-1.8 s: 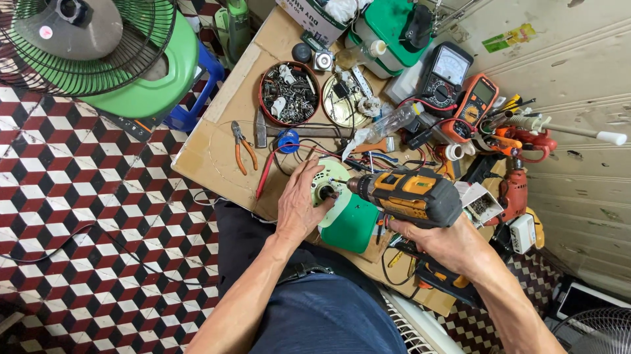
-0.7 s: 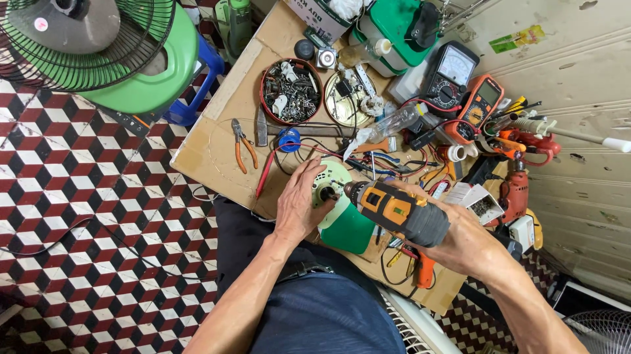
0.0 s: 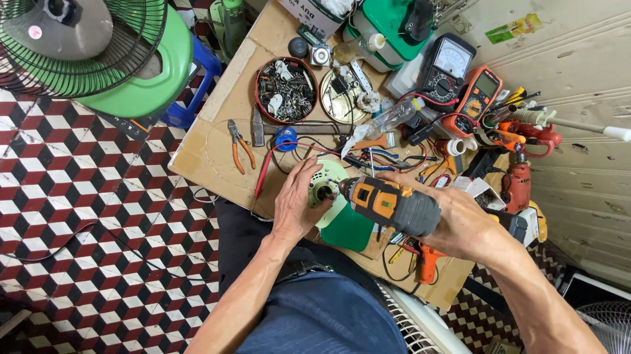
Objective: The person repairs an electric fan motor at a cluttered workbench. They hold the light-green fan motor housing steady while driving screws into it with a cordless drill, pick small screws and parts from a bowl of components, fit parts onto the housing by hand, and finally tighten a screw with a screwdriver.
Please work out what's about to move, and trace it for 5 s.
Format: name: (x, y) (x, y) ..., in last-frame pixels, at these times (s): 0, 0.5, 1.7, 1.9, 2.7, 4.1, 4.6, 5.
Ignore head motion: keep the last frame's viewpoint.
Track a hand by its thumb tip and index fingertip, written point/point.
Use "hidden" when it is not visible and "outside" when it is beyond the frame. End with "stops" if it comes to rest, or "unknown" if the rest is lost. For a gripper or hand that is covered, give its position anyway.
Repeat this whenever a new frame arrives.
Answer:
yellow and black cordless drill: (392, 206) (393, 209) (418, 218) (415, 215) (413, 196) stops
light-green fan motor housing: (325, 189) (327, 191) (325, 189) (328, 189) (309, 176) (313, 166) stops
left hand: (329, 202)/(319, 166) (329, 204)/(322, 167) (326, 210)/(321, 157) (325, 207)/(314, 150) (270, 154)/(267, 133) (266, 87)/(274, 76) (274, 95)/(291, 72) (275, 95)/(276, 84)
right hand: (394, 228)/(384, 172) (402, 233)/(379, 167) (414, 218)/(410, 210) (412, 215)/(407, 214) (294, 201)/(327, 174) (284, 163)/(330, 165) stops

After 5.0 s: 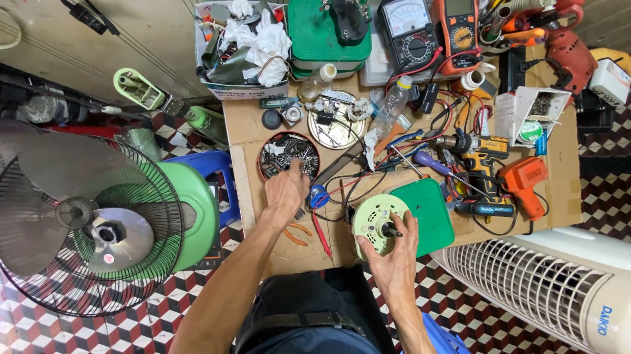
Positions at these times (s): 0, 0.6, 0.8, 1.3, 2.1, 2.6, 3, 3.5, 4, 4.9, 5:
left hand: (304, 176)/(298, 165) (306, 166)/(298, 166) (323, 152)/(319, 142) (335, 152)/(335, 139) (295, 175)/(287, 160) (302, 174)/(286, 149) (310, 191)/(310, 175) (291, 159)/(290, 151) (294, 149)/(289, 149) (290, 157)/(291, 157) (298, 167)/(298, 164)

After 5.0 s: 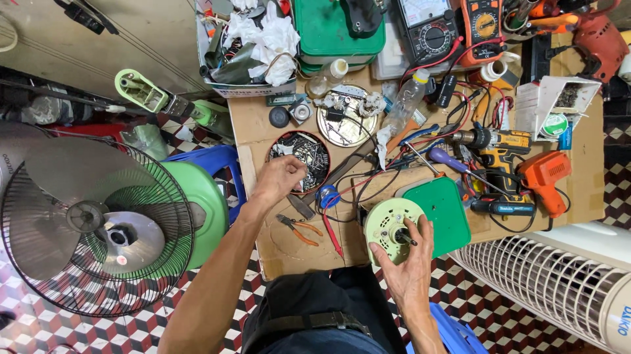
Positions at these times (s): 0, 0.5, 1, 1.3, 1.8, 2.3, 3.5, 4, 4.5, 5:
left hand: (304, 172)/(304, 169) (298, 174)/(305, 172) (301, 178)/(307, 172) (300, 165)/(303, 166) (295, 161)/(293, 162) (296, 156)/(295, 154) (327, 116)/(320, 112) (325, 119)/(317, 113) (359, 194)/(353, 188) (387, 262)/(385, 249)
right hand: (371, 249)/(407, 220) (370, 249)/(407, 220) (370, 249)/(408, 220) (370, 249)/(408, 221) (372, 250)/(409, 222) (372, 250)/(409, 222) (376, 249)/(427, 225) (381, 252)/(431, 226) (388, 258)/(430, 228) (398, 259)/(417, 228)

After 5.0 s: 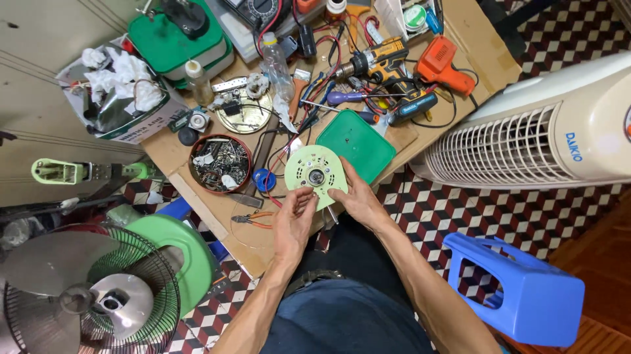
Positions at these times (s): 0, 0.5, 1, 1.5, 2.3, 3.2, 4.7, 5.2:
left hand: (316, 199)/(311, 190) (321, 200)/(317, 195) (328, 197)/(323, 194) (323, 205)/(321, 194) (312, 206)/(308, 202) (312, 207)/(309, 202) (310, 203)/(313, 198) (293, 200)/(298, 196)
right hand: (329, 192)/(339, 158) (332, 198)/(339, 163) (332, 199)/(339, 164) (332, 199)/(338, 163) (319, 203)/(325, 192) (318, 196)/(325, 194) (321, 175)/(316, 167) (333, 159)/(333, 151)

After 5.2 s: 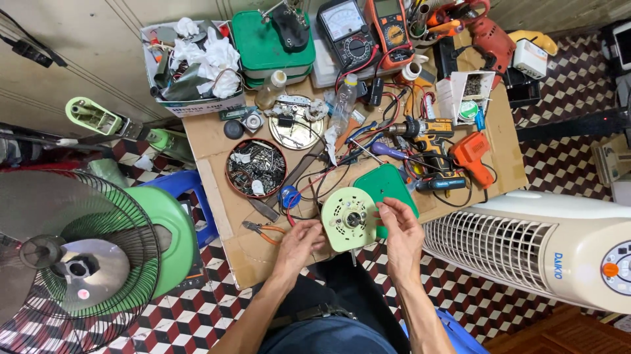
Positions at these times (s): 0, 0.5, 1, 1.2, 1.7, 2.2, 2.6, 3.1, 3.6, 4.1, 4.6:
black power plug with cord: (286, 122) (286, 122) (286, 122) (286, 122) (286, 122) (286, 122) (286, 122) (286, 122) (286, 122) (286, 122) (305, 113)
left hand: (317, 227)/(319, 223) (313, 175)/(311, 171) (325, 151)/(319, 153) (327, 157)/(322, 156) (325, 155)/(320, 156) (305, 162)/(307, 155) (327, 194)/(318, 199) (335, 207)/(324, 209) (327, 209)/(321, 211) (308, 208)/(309, 210) (283, 117)/(275, 113)
right hand: (385, 209)/(383, 201) (338, 164)/(325, 156) (346, 142)/(335, 137) (329, 116)/(324, 112) (338, 137)/(329, 136) (343, 143)/(339, 144) (337, 154)/(337, 154) (334, 156)/(334, 153) (338, 154)/(338, 151) (332, 159)/(328, 154) (311, 103)/(312, 107)

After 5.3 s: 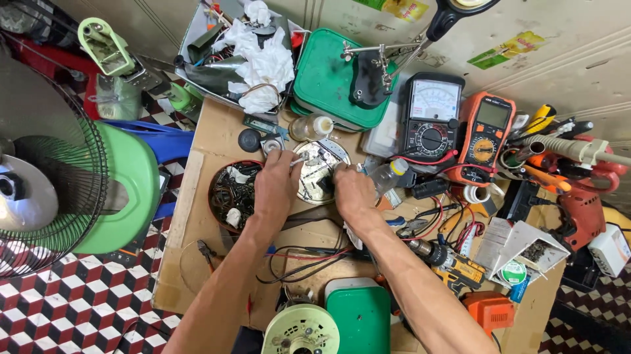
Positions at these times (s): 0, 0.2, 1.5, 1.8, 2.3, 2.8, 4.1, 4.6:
small crumpled dirty tissue: (303, 156) (291, 181) (295, 230) (293, 235) (285, 240) (283, 244) (317, 173) (301, 205)
black power plug with cord: (327, 184) (326, 185) (324, 190) (324, 190) (323, 189) (325, 186) (313, 181) (313, 181)
left hand: (299, 163)/(294, 160) (296, 184)/(292, 184) (290, 221)/(293, 211) (287, 225)/(293, 219) (278, 228)/(285, 219) (277, 231)/(284, 222) (329, 201)/(327, 179) (310, 261)/(318, 245)
right hand: (346, 181)/(344, 174) (336, 174)/(340, 172) (318, 216)/(314, 206) (345, 206)/(349, 199) (327, 201)/(334, 184) (332, 178)/(336, 174) (383, 248)/(363, 235) (363, 326)/(359, 310)

